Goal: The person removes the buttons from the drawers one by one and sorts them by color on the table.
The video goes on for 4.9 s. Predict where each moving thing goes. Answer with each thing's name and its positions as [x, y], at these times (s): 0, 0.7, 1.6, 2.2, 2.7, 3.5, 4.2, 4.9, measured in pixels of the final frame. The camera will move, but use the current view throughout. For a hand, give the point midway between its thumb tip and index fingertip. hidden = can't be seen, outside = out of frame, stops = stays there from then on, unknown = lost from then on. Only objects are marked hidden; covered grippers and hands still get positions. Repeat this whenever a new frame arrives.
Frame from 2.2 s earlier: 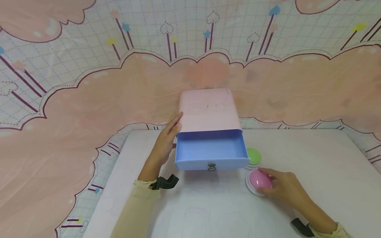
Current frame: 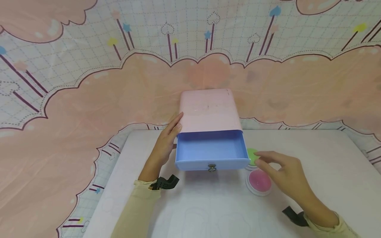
light blue drawer: [212, 153] [212, 153] [210, 148] [210, 145] [210, 145] [210, 145] [210, 144] [209, 137]
right hand: [251, 158] [243, 162] [240, 152] [238, 145] [233, 154] [207, 160] [204, 158] [203, 148]

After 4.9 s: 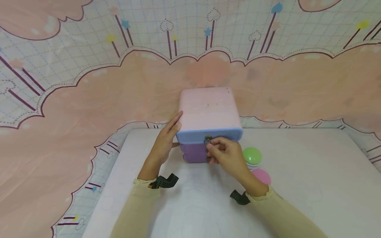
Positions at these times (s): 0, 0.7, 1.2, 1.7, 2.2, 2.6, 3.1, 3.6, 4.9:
purple drawer: [207, 149] [207, 149] [207, 149] [207, 149] [208, 148] [209, 149] [209, 152] [210, 155] [211, 162]
right hand: [203, 147] [203, 145] [205, 148] [207, 155] [205, 156] [205, 157] [206, 162] [207, 169] [208, 184]

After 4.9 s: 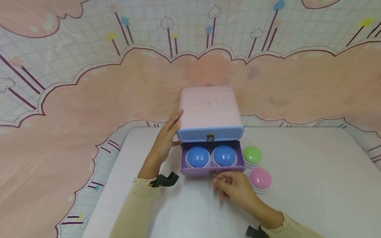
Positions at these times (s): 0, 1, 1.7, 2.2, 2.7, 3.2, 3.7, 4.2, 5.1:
blue dome button: [224, 157] [224, 157] [224, 157] [224, 157] [223, 158] [222, 158] [224, 156] [225, 156] [233, 152]
right hand: [209, 183] [215, 185] [227, 163] [222, 154] [216, 157] [216, 159] [217, 156] [219, 156] [227, 151]

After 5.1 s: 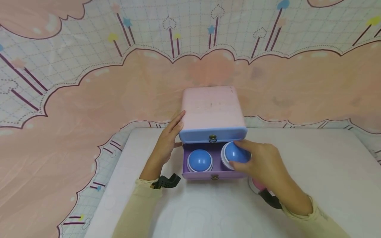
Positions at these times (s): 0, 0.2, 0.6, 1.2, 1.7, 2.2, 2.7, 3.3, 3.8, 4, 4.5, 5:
blue dome button: [236, 155] [238, 155] [247, 154] [264, 159] [273, 177] [274, 195] [274, 208] [276, 212] [277, 212] [277, 212] [274, 211] [274, 211]
right hand: [229, 153] [232, 152] [240, 151] [256, 157] [264, 175] [264, 194] [265, 207] [265, 212] stops

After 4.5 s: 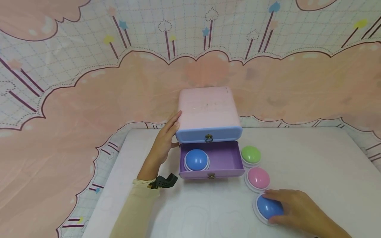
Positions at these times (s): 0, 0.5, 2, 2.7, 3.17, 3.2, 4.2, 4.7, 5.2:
blue dome button: [196, 161] [196, 161] [196, 161] [196, 161] [196, 161] [196, 161] [197, 160] [201, 158] [205, 157]
right hand: [259, 208] [259, 208] [213, 162] [192, 158] [187, 157] [187, 158] [188, 159] [193, 156] [197, 154]

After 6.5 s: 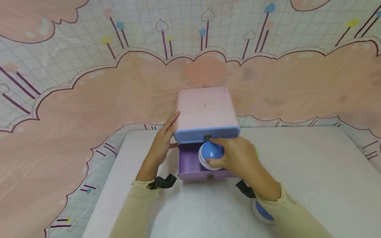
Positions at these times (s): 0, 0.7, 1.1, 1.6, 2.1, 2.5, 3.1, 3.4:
blue dome button: [212, 155] [218, 155] [221, 154] [226, 154] [234, 154] [243, 156] [259, 159] [265, 162]
right hand: [203, 151] [209, 151] [213, 151] [218, 150] [227, 150] [236, 151] [251, 156] [256, 158]

